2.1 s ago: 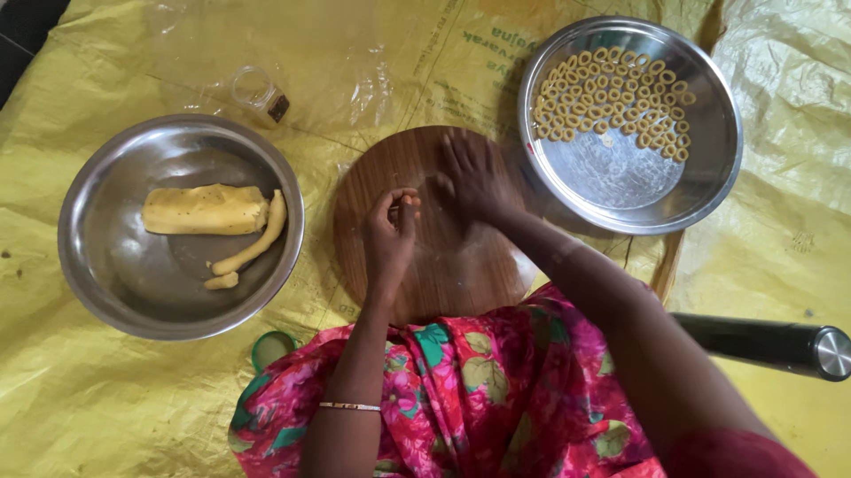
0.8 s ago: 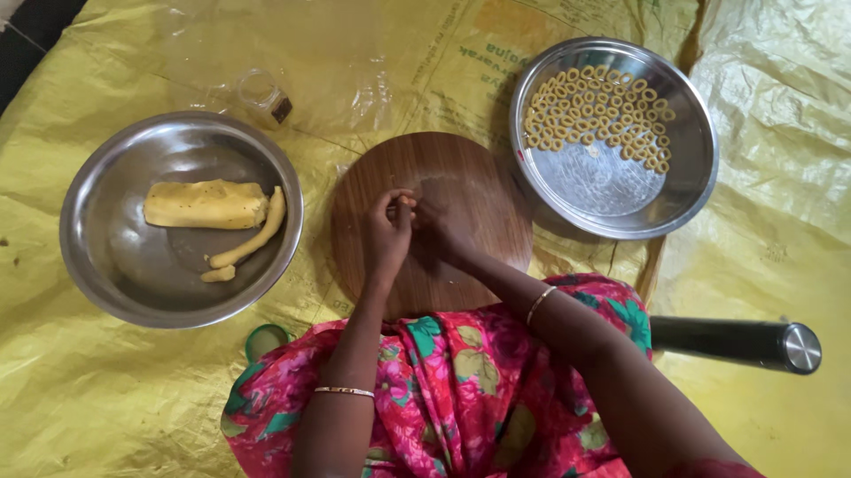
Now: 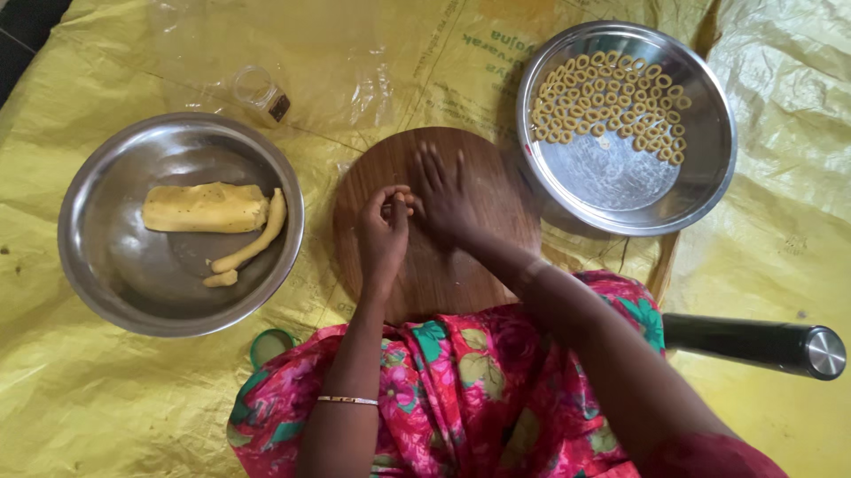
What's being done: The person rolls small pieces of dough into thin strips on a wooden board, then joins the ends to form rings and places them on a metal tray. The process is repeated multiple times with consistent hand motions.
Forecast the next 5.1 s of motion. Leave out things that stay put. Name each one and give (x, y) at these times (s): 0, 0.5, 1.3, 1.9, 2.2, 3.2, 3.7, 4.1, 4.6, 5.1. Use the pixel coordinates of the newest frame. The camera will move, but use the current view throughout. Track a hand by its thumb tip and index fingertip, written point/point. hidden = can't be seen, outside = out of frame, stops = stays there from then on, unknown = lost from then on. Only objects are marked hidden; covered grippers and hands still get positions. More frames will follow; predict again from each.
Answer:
thin yellow dough strip: hidden hidden (438, 228) (464, 194) (449, 173) (469, 204) (455, 179) (463, 186) (462, 204) (468, 168)
right hand: (406, 200)/(419, 154) (393, 201)/(386, 158) (457, 228)/(442, 216) (460, 224)/(471, 183) (433, 188)/(454, 143) (482, 250)/(491, 202) (454, 211)/(470, 157) (444, 230)/(454, 176) (444, 271)/(450, 215) (406, 202)/(415, 154)

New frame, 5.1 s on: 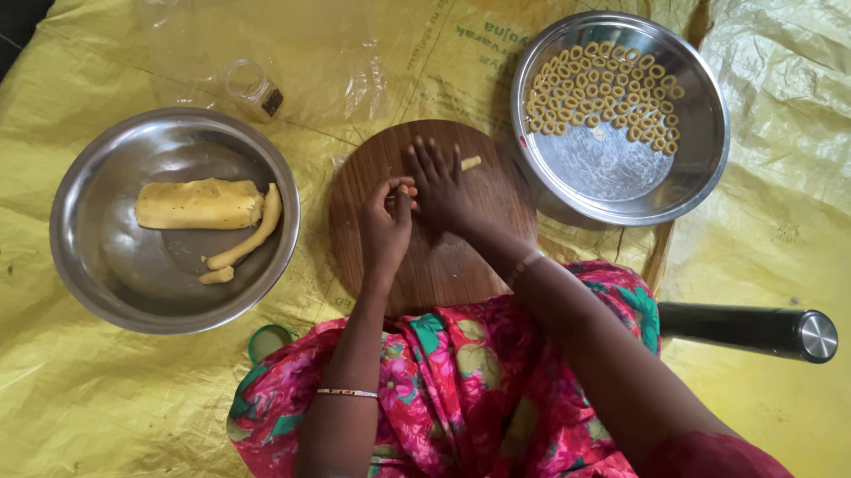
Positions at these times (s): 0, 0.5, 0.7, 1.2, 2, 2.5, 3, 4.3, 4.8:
thin yellow dough strip: (464, 165) (459, 181) (452, 168) (453, 178) (440, 189) (441, 205) (419, 171) (448, 208) (431, 190)
right hand: (403, 199)/(411, 151) (407, 229)/(405, 185) (388, 193)/(387, 149) (389, 207)/(385, 170) (415, 222)/(420, 176) (434, 257)/(439, 206) (414, 177)/(434, 127) (468, 252)/(475, 199) (426, 217)/(442, 162)

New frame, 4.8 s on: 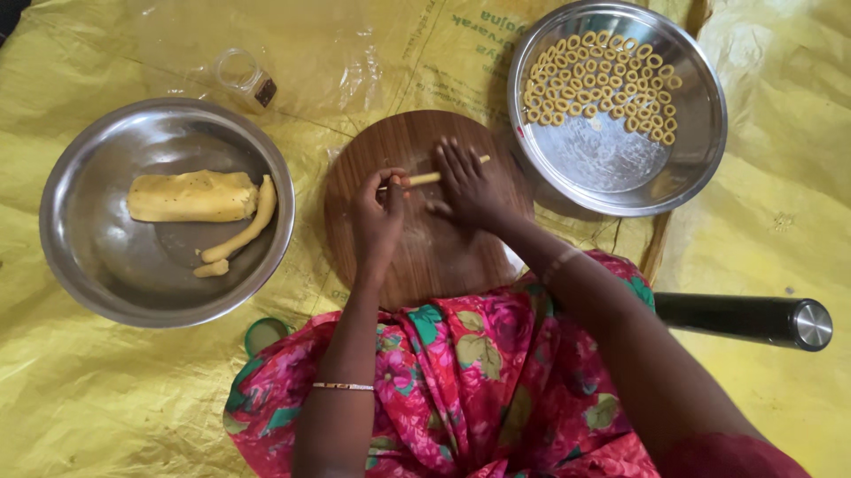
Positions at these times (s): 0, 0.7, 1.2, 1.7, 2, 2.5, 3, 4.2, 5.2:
thin yellow dough strip: (429, 177) (430, 165) (444, 189) (435, 189) (435, 188) (433, 189) (424, 165) (468, 187) (392, 144)
thin yellow dough strip: hidden hidden hidden hidden hidden hidden hidden (397, 215) (426, 199)
left hand: (398, 177)/(404, 172) (391, 175)/(397, 169) (383, 169)/(388, 164) (372, 164)/(376, 158) (372, 162)/(377, 156) (364, 163)/(370, 157) (369, 163)/(374, 157) (423, 200)/(422, 189) (427, 193)/(430, 195)
right hand: (425, 204)/(440, 148) (394, 182)/(410, 129) (407, 248)/(411, 191) (402, 247)/(404, 191) (395, 259)/(390, 206) (385, 260)/(382, 209) (352, 210)/(349, 172) (441, 205)/(432, 189) (429, 132)/(424, 127)

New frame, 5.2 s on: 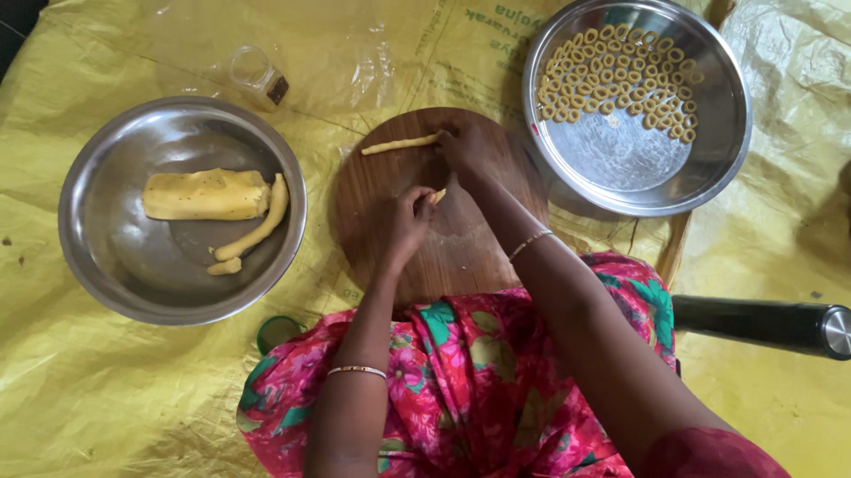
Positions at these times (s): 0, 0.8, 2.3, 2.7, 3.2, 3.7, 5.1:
thin yellow dough strip: (402, 143) (464, 187) (446, 176) (453, 193) (454, 200) (446, 184) (447, 185)
thin yellow dough strip: (433, 199) (405, 139) (416, 140) stops
left hand: (435, 194)/(437, 196) (413, 141)/(405, 129) (387, 196)/(387, 184) (379, 184)/(382, 174) (385, 185)/(390, 176) (385, 184)/(389, 175) (478, 336)/(474, 335)
right hand: (439, 132)/(434, 126) (503, 198)/(497, 188) (448, 193)/(467, 147) (466, 227)/(481, 178) (468, 245)/(476, 198) (431, 223)/(451, 170) (495, 204)/(492, 171)

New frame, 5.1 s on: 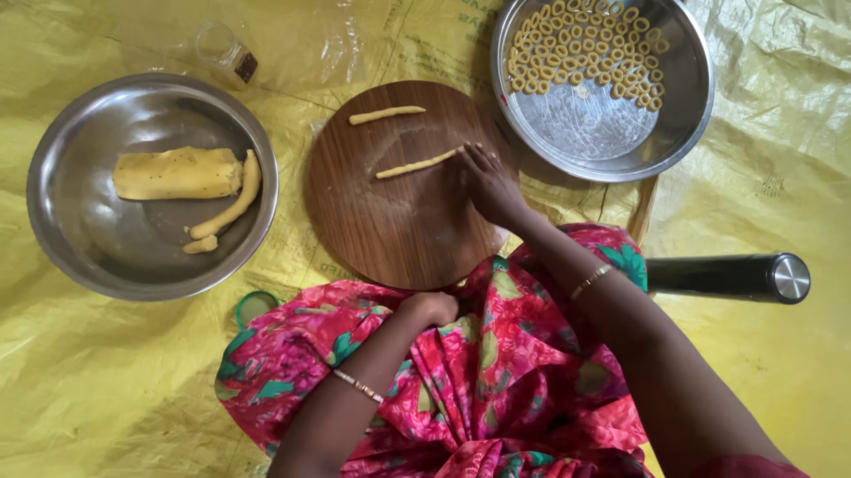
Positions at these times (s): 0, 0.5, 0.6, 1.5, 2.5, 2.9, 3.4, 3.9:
thin yellow dough strip: (420, 165) (429, 167) (439, 159) (428, 172) (444, 181) (422, 195) (393, 186) hidden
left hand: (459, 316)/(456, 315) (478, 303)/(494, 295) (477, 305)/(487, 297) (364, 173)/(366, 167) (377, 170)/(379, 165) stops
right hand: (469, 182)/(464, 149) (389, 199)/(380, 181) (391, 186)/(383, 171) (428, 204)/(418, 167) (432, 219)/(410, 200) (444, 213)/(433, 191) (392, 201)/(380, 160) (423, 194)/(401, 189)

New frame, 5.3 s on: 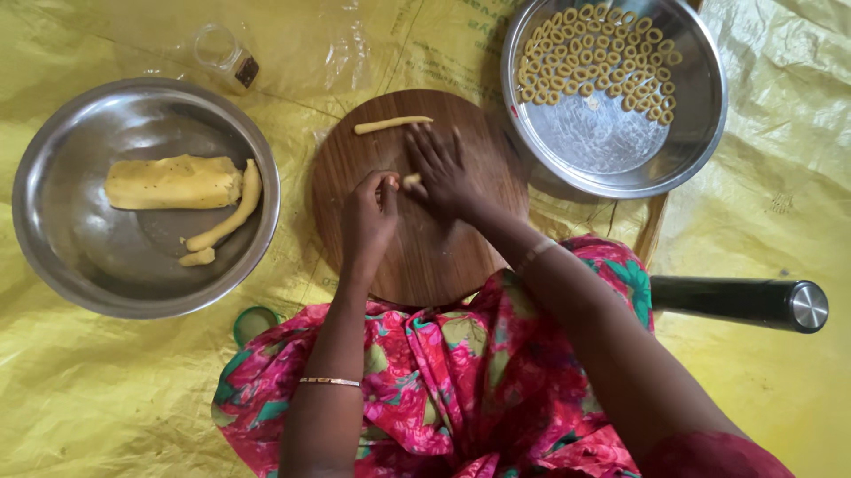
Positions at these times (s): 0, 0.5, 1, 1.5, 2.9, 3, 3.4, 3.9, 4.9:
thin yellow dough strip: (414, 181) (425, 180) (436, 179) (433, 175) (440, 176) (443, 161) (434, 183) (424, 195) (427, 198)
left hand: (392, 178)/(395, 175) (393, 177)/(396, 175) (396, 176)/(399, 173) (395, 176)/(398, 175) (360, 165)/(366, 159) (359, 166)/(366, 160) (362, 161)/(370, 154) stops
right hand: (400, 185)/(409, 133) (444, 217)/(429, 197) (441, 218)/(454, 172) (441, 220)/(447, 170) (399, 224)/(398, 178) (382, 198)/(383, 152) (395, 239)/(391, 195) (392, 251)/(388, 207) (409, 249)/(410, 201)

